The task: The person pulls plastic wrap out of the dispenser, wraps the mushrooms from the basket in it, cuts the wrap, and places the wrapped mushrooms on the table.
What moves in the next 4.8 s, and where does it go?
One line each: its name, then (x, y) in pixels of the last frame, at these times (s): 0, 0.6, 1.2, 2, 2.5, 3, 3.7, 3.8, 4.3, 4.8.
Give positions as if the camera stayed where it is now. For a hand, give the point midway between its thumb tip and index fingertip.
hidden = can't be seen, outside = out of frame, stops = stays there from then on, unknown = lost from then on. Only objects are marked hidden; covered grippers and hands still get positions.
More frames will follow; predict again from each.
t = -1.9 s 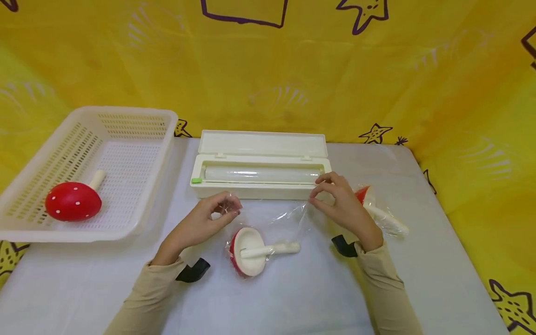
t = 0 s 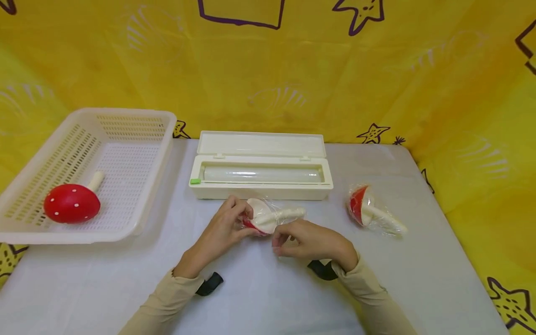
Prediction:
clear plastic wrap sheet: (270, 221) (270, 222) (263, 225) stops
left hand: (250, 228) (250, 228) (247, 213) (245, 219) (243, 212) (245, 217) (249, 225) (246, 222) (240, 212) (253, 223)
right hand: (275, 253) (273, 220) (257, 223) (261, 225) stops

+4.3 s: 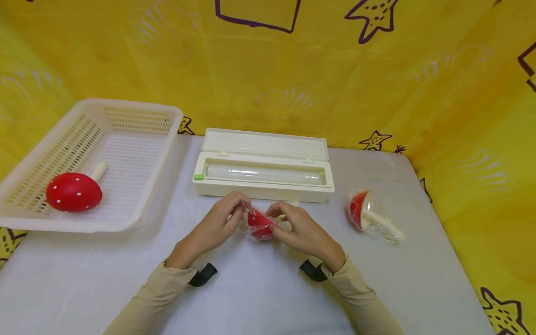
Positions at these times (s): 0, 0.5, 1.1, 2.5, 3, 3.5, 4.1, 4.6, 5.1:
clear plastic wrap sheet: (260, 225) (262, 224) (263, 225) (262, 228) (261, 226) (265, 227) (264, 229) (267, 224) (275, 231)
left hand: (243, 210) (255, 222) (254, 218) (256, 217) (248, 213) (258, 224) (258, 226) (259, 232) (259, 225)
right hand: (266, 223) (265, 223) (265, 225) (261, 226) (263, 223) (261, 223) (262, 227) (262, 238) (288, 234)

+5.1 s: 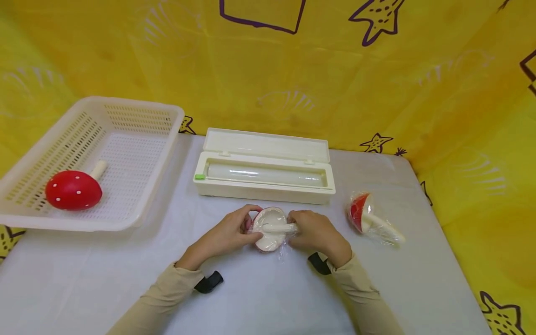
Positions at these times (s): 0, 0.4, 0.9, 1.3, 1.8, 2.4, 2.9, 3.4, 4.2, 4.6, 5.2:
red-capped toy mushroom: (272, 229) (273, 223) (268, 223) (270, 224) (276, 226) (320, 228) (351, 220) (361, 212) (369, 209) stops
clear plastic wrap sheet: (276, 232) (275, 223) (274, 223) (275, 226) (281, 227) (323, 230) (353, 222) (362, 214) hidden hidden hidden
left hand: (260, 226) (259, 222) (253, 223) (254, 228) (256, 229) (247, 209) (230, 187) (220, 174) (224, 181) (224, 178) (225, 173)
right hand: (288, 235) (287, 223) (282, 224) (289, 232) (296, 226) (339, 233) (371, 232) (386, 217) (311, 188) (306, 188) (306, 180)

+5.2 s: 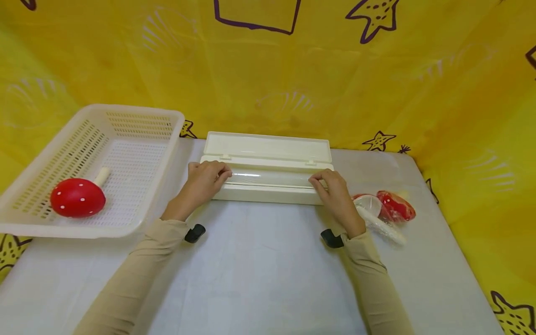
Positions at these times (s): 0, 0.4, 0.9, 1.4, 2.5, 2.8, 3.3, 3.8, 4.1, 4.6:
white plastic wrap dispenser: (266, 175) (266, 175) (266, 175) (266, 169) (266, 169) (266, 169) (266, 167) (265, 163) stops
clear plastic wrap sheet: (270, 177) (271, 177) (270, 177) (269, 172) (267, 171) (269, 168) (269, 164) (270, 156) (270, 155) (270, 149)
left hand: (226, 176) (226, 174) (226, 174) (225, 167) (223, 162) (220, 162) (220, 156) (220, 149) (220, 146) (220, 139)
right hand: (308, 181) (308, 181) (309, 182) (307, 176) (310, 166) (312, 161) (313, 160) (314, 152) (314, 150) (316, 145)

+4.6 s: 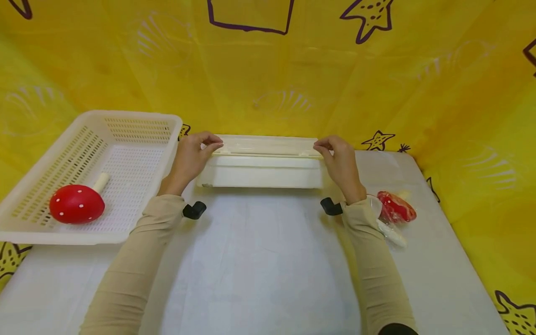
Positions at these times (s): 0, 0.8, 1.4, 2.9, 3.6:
clear plastic wrap sheet: (268, 151) (269, 143) (269, 135) (271, 121) (275, 114)
left hand: (217, 142) (216, 126) (212, 113) (206, 91) (207, 81)
right hand: (314, 146) (318, 132) (326, 117) (338, 93) (342, 79)

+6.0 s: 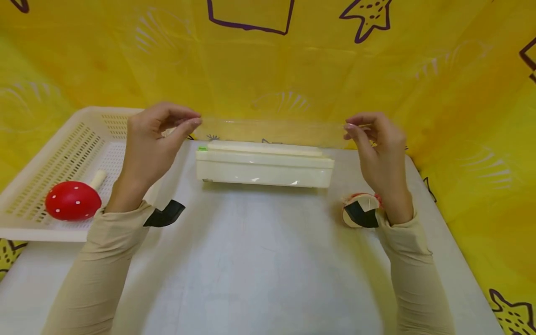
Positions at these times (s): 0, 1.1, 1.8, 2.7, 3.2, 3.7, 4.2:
clear plastic wrap sheet: (271, 138) (266, 198) (263, 219) (262, 236) (262, 236) (259, 242) (258, 242)
left hand: (193, 119) (204, 226) (209, 249) (204, 283) (205, 284) (190, 265) (132, 217)
right hand: (348, 122) (322, 225) (311, 251) (312, 280) (313, 278) (312, 279) (312, 274)

